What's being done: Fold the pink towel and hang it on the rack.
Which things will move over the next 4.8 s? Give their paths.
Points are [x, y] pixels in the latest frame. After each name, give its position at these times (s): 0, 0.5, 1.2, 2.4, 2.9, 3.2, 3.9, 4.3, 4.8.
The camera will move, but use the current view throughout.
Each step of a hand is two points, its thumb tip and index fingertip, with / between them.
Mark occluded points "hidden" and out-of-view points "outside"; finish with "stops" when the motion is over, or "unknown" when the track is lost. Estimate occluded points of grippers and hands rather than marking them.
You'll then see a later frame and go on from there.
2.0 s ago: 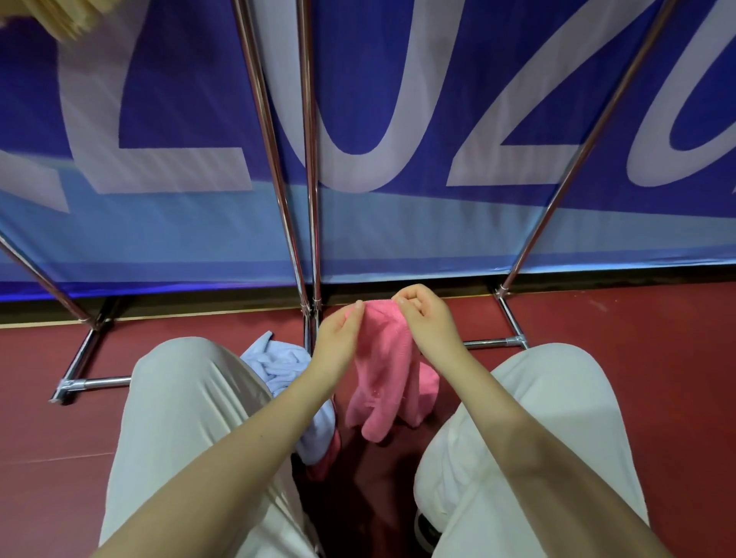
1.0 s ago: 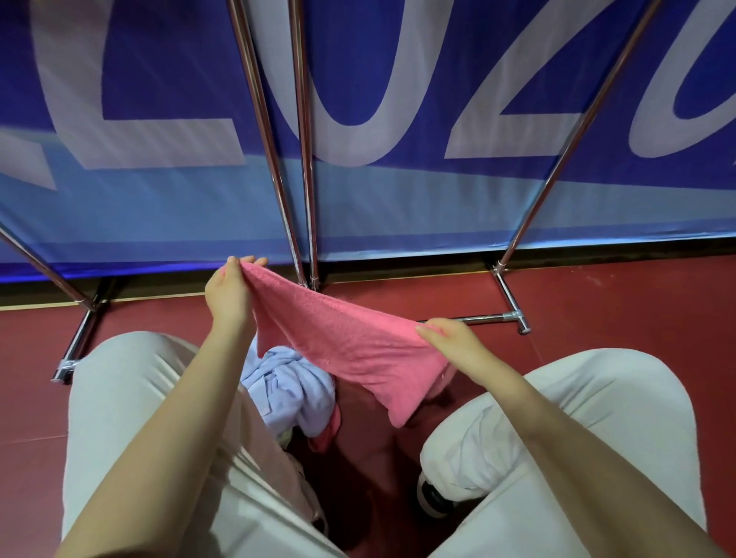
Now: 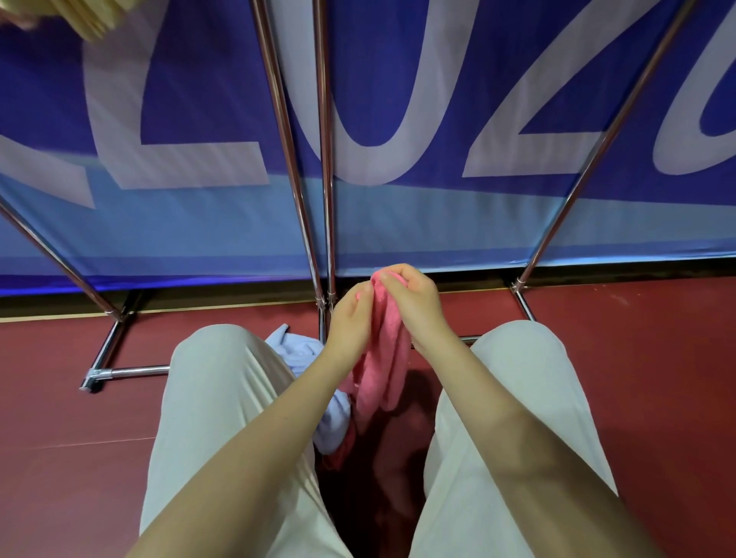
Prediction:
pink towel: [382, 345] [382, 359] [348, 342] [384, 359] [374, 343] [363, 347] [393, 370] [379, 344] [360, 349]
left hand: [368, 287]/[386, 297] [342, 280]/[356, 284] [246, 283]/[259, 284] [373, 288]/[382, 300] [324, 281]/[335, 290] [302, 283]/[314, 291] [347, 295]/[342, 317] [339, 274]/[348, 295] [346, 268]/[351, 271]
right hand: [383, 277]/[376, 278] [376, 301]/[376, 305] [421, 335]/[415, 340] [400, 283]/[394, 286] [403, 305]/[399, 309] [411, 317]/[411, 325] [409, 281]/[404, 277] [403, 272]/[397, 272] [387, 283]/[381, 284]

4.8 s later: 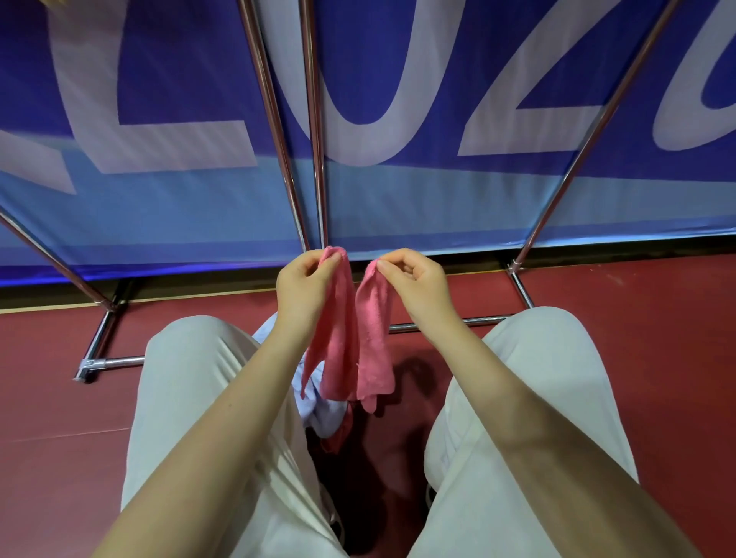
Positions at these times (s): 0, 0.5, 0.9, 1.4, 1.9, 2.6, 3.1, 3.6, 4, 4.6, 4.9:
pink towel: [354, 334] [383, 329] [386, 335] [386, 320] [352, 334] [305, 330] [313, 325] [324, 333] [361, 323] [356, 335] [359, 341]
left hand: [339, 252]/[343, 254] [357, 262]/[370, 255] [379, 260]/[399, 261] [368, 256]/[387, 257] [314, 251]/[335, 259] [203, 251]/[218, 243] [242, 244]/[259, 245] [235, 249]/[251, 258] [234, 273]/[247, 284] [231, 264]/[245, 277] [241, 270]/[253, 286]
right hand: [381, 266]/[375, 267] [378, 264]/[379, 269] [381, 253]/[388, 265] [382, 255]/[386, 262] [364, 300]/[367, 294] [388, 339]/[396, 332] [420, 335]/[423, 331] [431, 323]/[436, 323] [461, 269]/[460, 267] [474, 274]/[467, 270] [470, 279]/[468, 294]

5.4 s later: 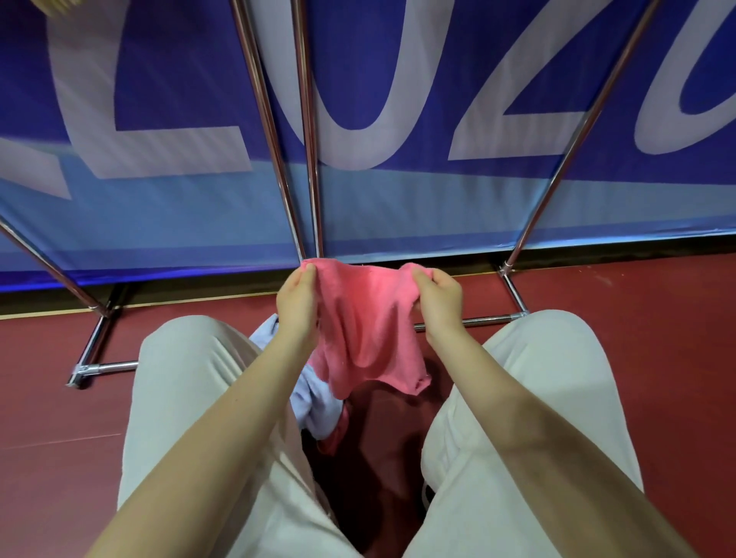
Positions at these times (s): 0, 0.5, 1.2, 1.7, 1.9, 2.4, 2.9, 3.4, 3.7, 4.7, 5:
pink towel: [365, 324] [365, 322] [378, 316] [381, 326] [358, 317] [374, 314] [375, 310] [369, 315] [369, 311] [391, 327] [393, 330]
left hand: [309, 264]/[327, 271] [351, 263]/[364, 268] [369, 253]/[385, 255] [359, 256]/[371, 258] [337, 248]/[349, 249] [315, 251]/[327, 257] [313, 237]/[327, 243] [325, 254]/[334, 251] [345, 259]/[360, 250] [368, 251]/[383, 247] [372, 259]/[382, 261]
right hand: [414, 275]/[421, 286] [372, 256]/[379, 274] [378, 258]/[386, 242] [386, 269]/[394, 278] [389, 301]/[399, 300] [421, 264]/[418, 265] [422, 246]/[428, 271] [402, 250]/[406, 264] [378, 249]/[384, 263] [387, 266]/[387, 266] [398, 257]/[390, 258]

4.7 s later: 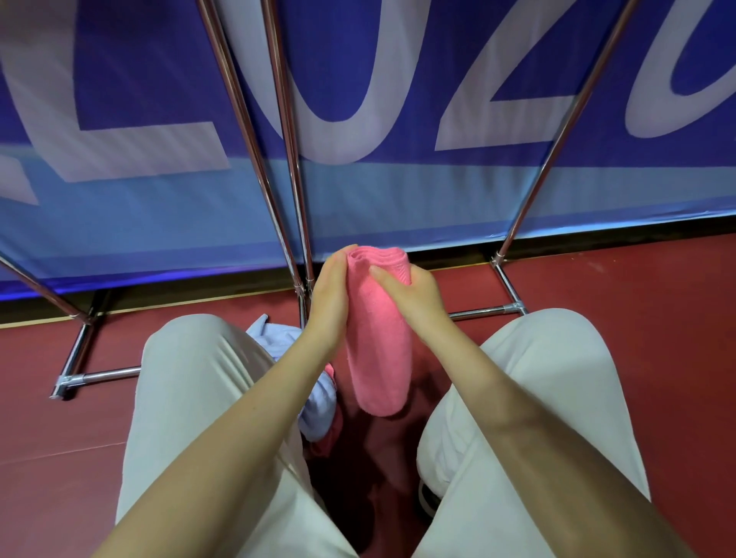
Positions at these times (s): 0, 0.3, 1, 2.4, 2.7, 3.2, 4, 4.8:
pink towel: [378, 331] [381, 332] [315, 305] [289, 99] outside outside outside outside
left hand: [350, 253]/[367, 248] [356, 261]/[366, 262] [261, 224]/[273, 220] [101, 95]/[102, 74] outside outside outside outside
right hand: [372, 267]/[372, 266] [383, 257]/[375, 258] [315, 352]/[321, 339] outside/[284, 12] outside outside outside outside

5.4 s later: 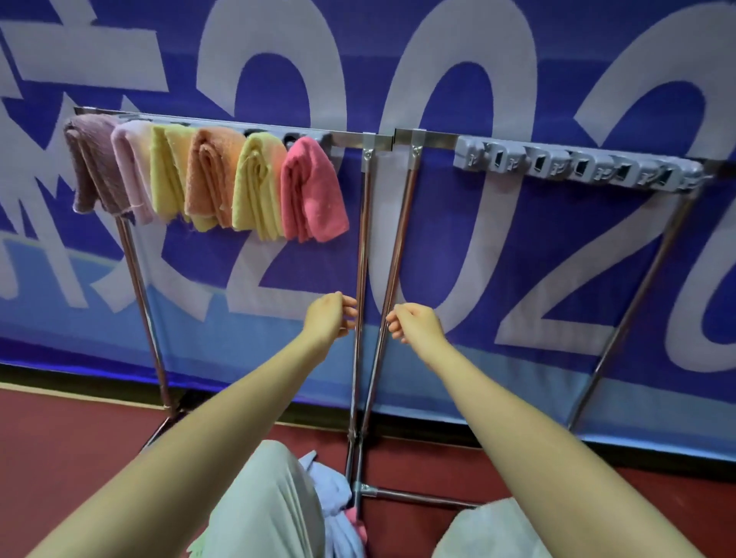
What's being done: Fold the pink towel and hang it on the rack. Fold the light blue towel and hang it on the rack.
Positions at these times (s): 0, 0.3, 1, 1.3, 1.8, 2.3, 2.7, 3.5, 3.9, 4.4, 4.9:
light blue towel: [327, 483] [327, 483] [327, 483] [310, 482] [324, 461] [367, 444] [383, 529] [402, 494] [470, 536] [444, 518] [437, 548]
left hand: [337, 296]/[355, 305] [337, 373]/[353, 383] [292, 502]/[285, 497] [299, 509]/[288, 514] [316, 426]/[313, 441] [354, 394]/[365, 405] [368, 418]/[374, 421] [357, 441]/[365, 443] [431, 464]/[443, 466] [441, 471]/[448, 480] [429, 456]/[431, 468]
right hand: [399, 308]/[389, 321] [402, 394]/[395, 406] [350, 503]/[345, 505] [324, 503]/[333, 486] [352, 482]/[347, 484] [389, 424]/[383, 414] [400, 495]/[400, 511] [441, 452]/[436, 461] [476, 442]/[469, 435] [470, 463]/[464, 454] [435, 485]/[450, 495]

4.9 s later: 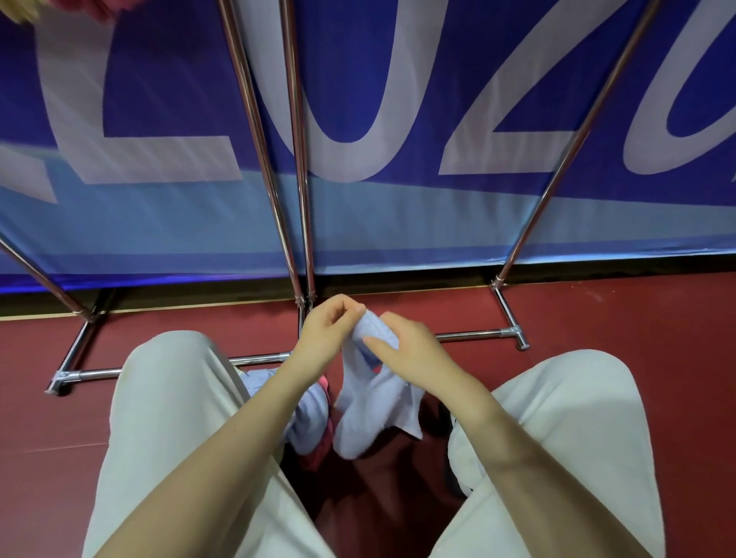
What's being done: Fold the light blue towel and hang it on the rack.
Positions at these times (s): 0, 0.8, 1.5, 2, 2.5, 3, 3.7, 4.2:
light blue towel: [374, 394] [347, 381] [299, 349] [334, 357] [354, 393] [366, 362] [380, 357] [353, 348]
left hand: [359, 308]/[362, 320] [322, 302]/[314, 324] [199, 279]/[206, 296] [255, 287]/[252, 307] [341, 307]/[335, 325] [349, 338]/[344, 350] [279, 343]/[269, 358] [226, 327]/[242, 333]
right hand: [367, 337]/[383, 343] [372, 339]/[371, 340] [406, 345]/[396, 349] [432, 328]/[418, 322] [357, 342]/[358, 349] [437, 317]/[426, 316] [489, 319]/[488, 323] [468, 314]/[475, 319]

